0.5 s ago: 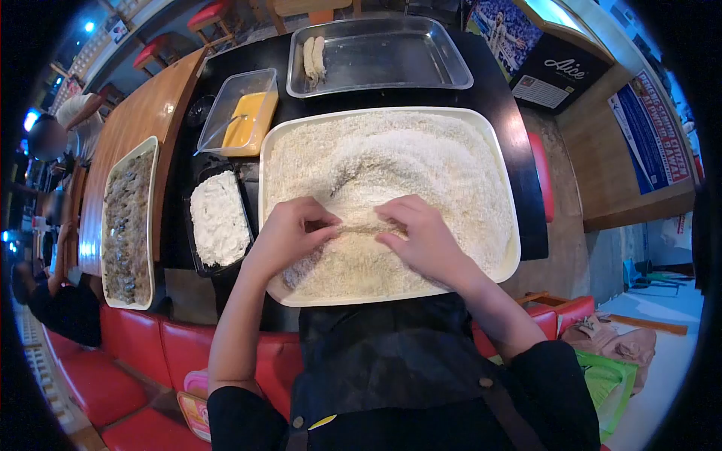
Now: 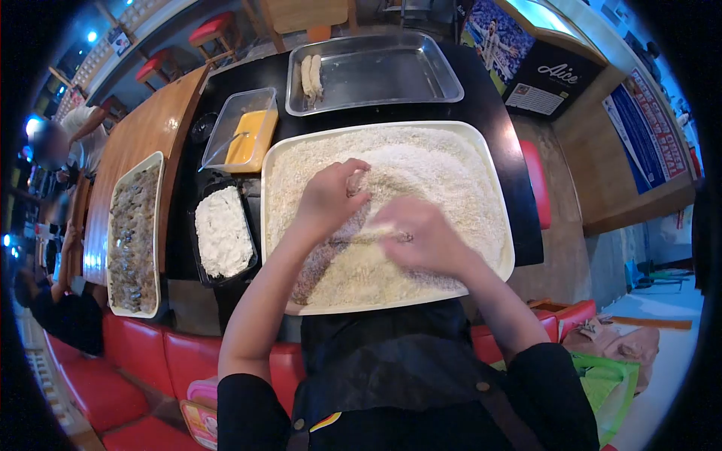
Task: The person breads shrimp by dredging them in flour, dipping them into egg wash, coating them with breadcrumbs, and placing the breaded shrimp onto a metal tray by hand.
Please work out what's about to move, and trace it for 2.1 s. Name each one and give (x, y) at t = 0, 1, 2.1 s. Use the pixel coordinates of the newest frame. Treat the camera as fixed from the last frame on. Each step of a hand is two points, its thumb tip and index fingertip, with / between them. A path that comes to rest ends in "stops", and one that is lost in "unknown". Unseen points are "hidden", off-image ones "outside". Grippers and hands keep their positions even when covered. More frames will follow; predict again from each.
breadcrumb-coated shrimp: (370, 235) (373, 181) (377, 244)
left hand: (363, 194)/(364, 170) (356, 185)/(360, 167) (363, 253)/(368, 243)
right hand: (381, 246)/(373, 223) (394, 206)/(379, 199) (390, 248)/(389, 243)

